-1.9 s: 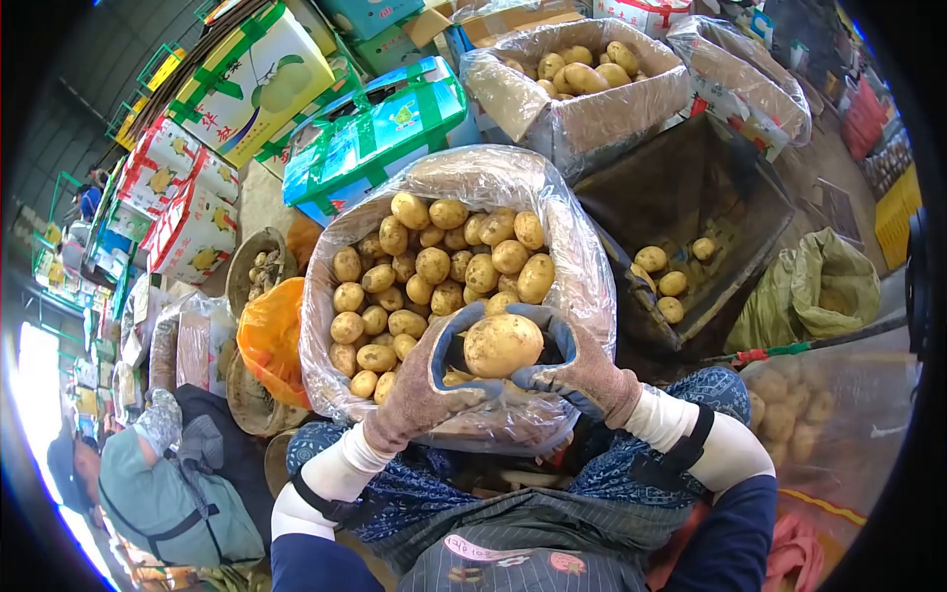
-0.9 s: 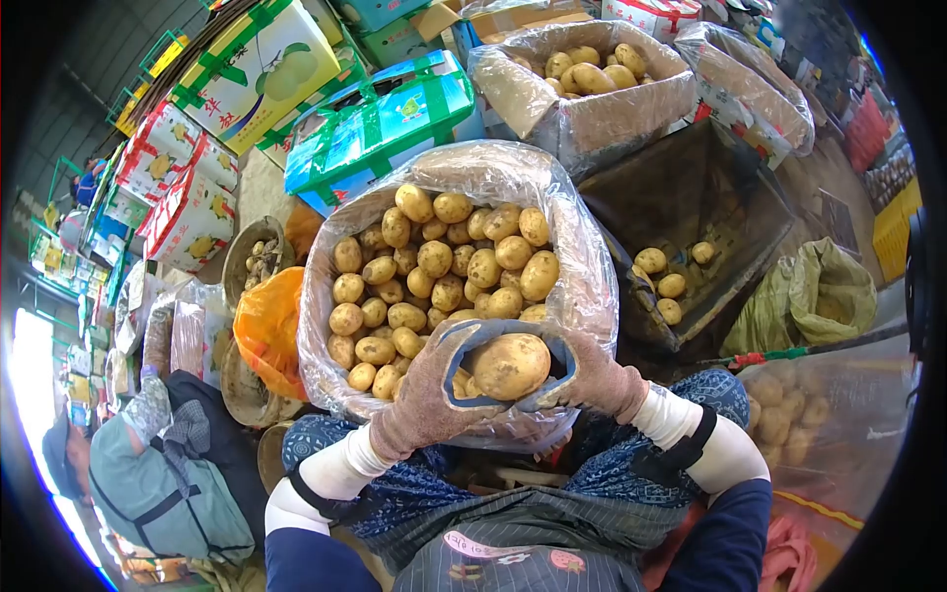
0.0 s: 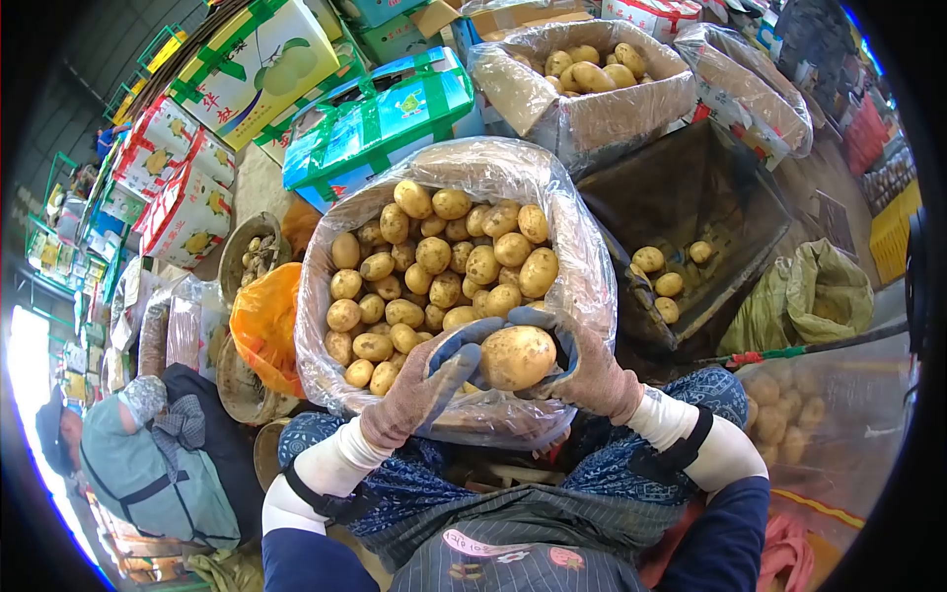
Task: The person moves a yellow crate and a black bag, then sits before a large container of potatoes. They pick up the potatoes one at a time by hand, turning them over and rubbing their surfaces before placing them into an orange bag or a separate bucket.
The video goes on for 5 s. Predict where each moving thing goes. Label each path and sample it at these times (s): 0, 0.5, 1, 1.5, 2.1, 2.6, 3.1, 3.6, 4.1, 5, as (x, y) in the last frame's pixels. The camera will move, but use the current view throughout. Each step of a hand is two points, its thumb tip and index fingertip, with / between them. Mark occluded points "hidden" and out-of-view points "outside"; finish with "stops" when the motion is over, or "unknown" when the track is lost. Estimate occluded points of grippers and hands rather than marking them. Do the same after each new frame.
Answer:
large dirt-speckled potato: (516, 357) (516, 354) (506, 360) (500, 362) (493, 371) (491, 356) (484, 356) (487, 360) (488, 363) (494, 384)
left hand: (483, 356)/(495, 325) (472, 349)/(491, 326) (468, 351)/(484, 327) (486, 392)/(486, 330) (452, 344)/(465, 347) (477, 369)/(472, 316) (443, 325)/(492, 337) (446, 323)/(505, 346) (449, 327)/(506, 358) (452, 335)/(517, 376)

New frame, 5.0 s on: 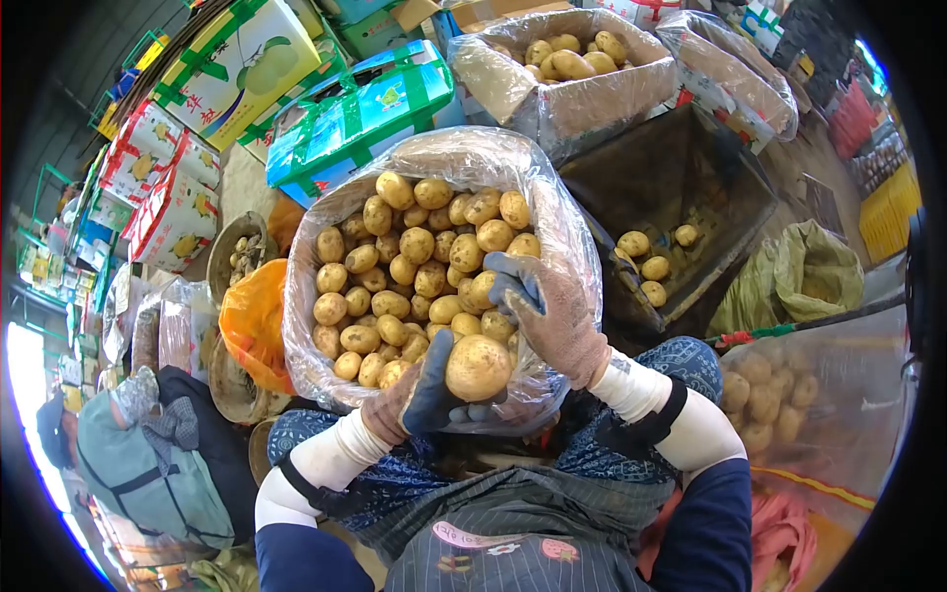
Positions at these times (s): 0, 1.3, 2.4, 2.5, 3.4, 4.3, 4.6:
large dirt-speckled potato: (478, 367) (260, 432) hidden hidden hidden hidden hidden
smooth oval yellow potato: hidden hidden (472, 310) (469, 325) (485, 344) (624, 245) (661, 272)
left hand: (434, 319)/(501, 359) (248, 425)/(253, 426) (471, 317)/(470, 292) (465, 337)/(465, 300) (489, 395)/(468, 306) (477, 298)/(473, 289) (523, 270)/(507, 264)
right hand: (502, 294)/(497, 262) (544, 267)/(531, 254) (574, 293)/(567, 268) (564, 302)/(556, 281) (508, 381)/(502, 306) (615, 269)/(628, 224) (655, 268)/(669, 247)

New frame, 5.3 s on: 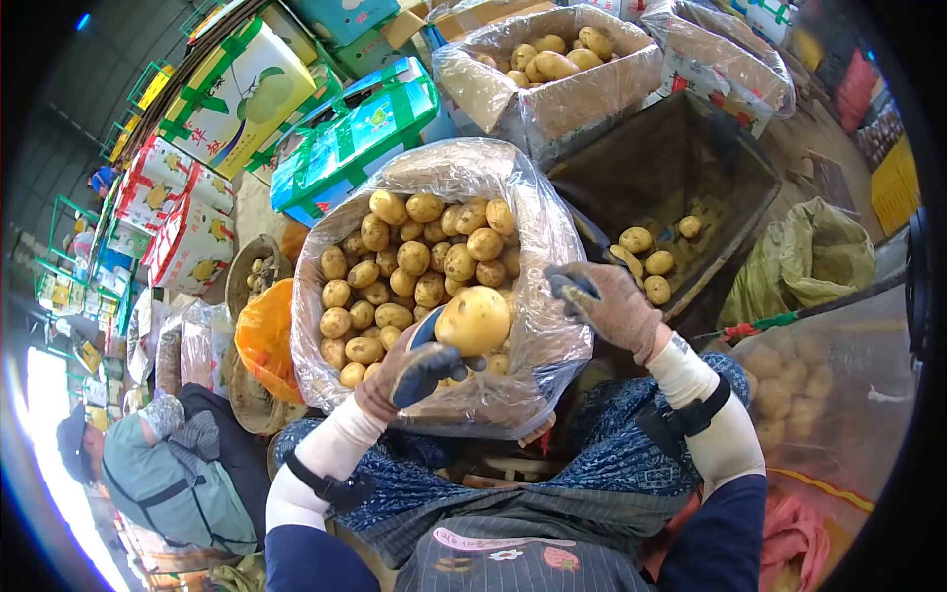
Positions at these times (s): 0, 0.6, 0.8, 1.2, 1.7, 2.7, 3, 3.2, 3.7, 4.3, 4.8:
large oblong yellow potato: (473, 321) (475, 349) (478, 357) (480, 368) (482, 368) (589, 243) (606, 221) stops
oval yellow potato: (484, 244) (484, 244) (484, 244) (484, 244) (484, 244) (478, 245) (456, 296) (460, 321) (472, 333) (493, 346) (644, 255)
blemished yellow potato: (500, 216) (500, 216) (500, 216) (500, 216) (500, 216) (500, 216) (500, 216) (500, 216) (500, 216) (500, 216) (500, 247)
left hand: (451, 345)/(474, 315) (483, 395)/(460, 314) (482, 400)/(460, 321) (488, 413)/(471, 332) (491, 411)/(473, 333) (482, 255)/(471, 232) (436, 295)/(455, 288) (452, 341)/(458, 297) (483, 379)/(463, 301) (491, 384)/(481, 318) (498, 271)/(504, 229)
right hand: (559, 294)/(552, 278) (504, 393)/(482, 305) (506, 399)/(479, 310) (508, 420)/(478, 340) (513, 410)/(481, 332) (611, 237)/(620, 224) (553, 295)/(539, 272) (518, 331)/(504, 319) (498, 372)/(491, 298) (514, 365)/(497, 310) (644, 231)/(649, 229)

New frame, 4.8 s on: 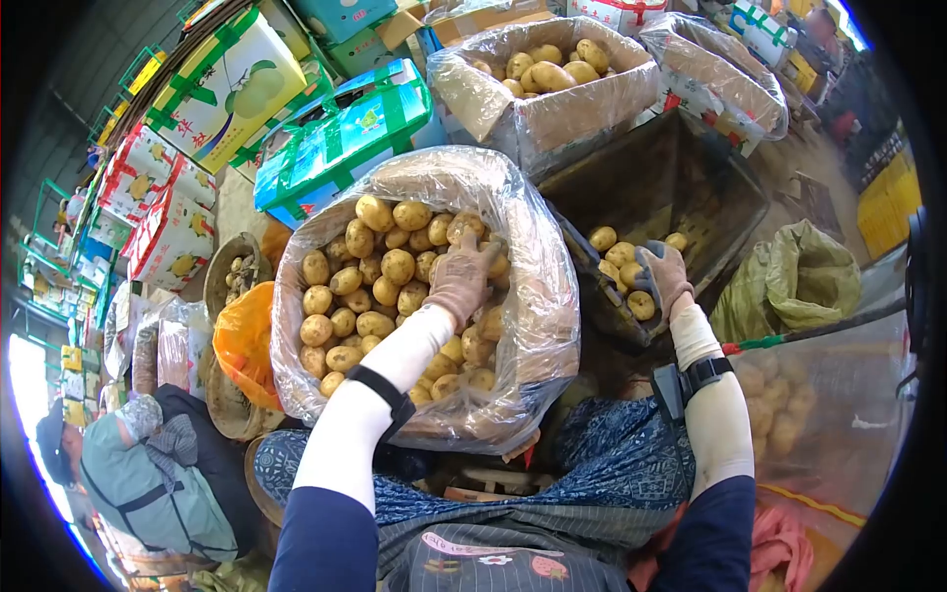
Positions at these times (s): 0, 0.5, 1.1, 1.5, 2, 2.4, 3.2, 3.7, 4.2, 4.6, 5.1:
oval yellow potato: (633, 274) (680, 262) stops
blemished yellow potato: (490, 260) (470, 310) (464, 368) (461, 359) (463, 363) (476, 372) (488, 370) (485, 387) (449, 405) (422, 419) (351, 396)
left hand: (485, 284)/(494, 242) (467, 333)/(463, 278) (468, 406)/(461, 329) (469, 401)/(455, 321) (468, 400)/(453, 326) (475, 402)/(456, 327) (477, 406)/(461, 382) (463, 369)/(461, 355) (439, 313)/(445, 287) (418, 310)/(430, 291) (380, 401)/(369, 353)
right hand: (634, 249)/(639, 246) (544, 311)/(537, 288) (505, 346)/(485, 359) (489, 382)/(477, 319) (486, 396)/(481, 316) (493, 405)/(481, 332) (495, 410)/(489, 331) (494, 423)/(484, 346) (465, 433)/(461, 363) (462, 446)/(445, 373) (467, 430)/(436, 366)

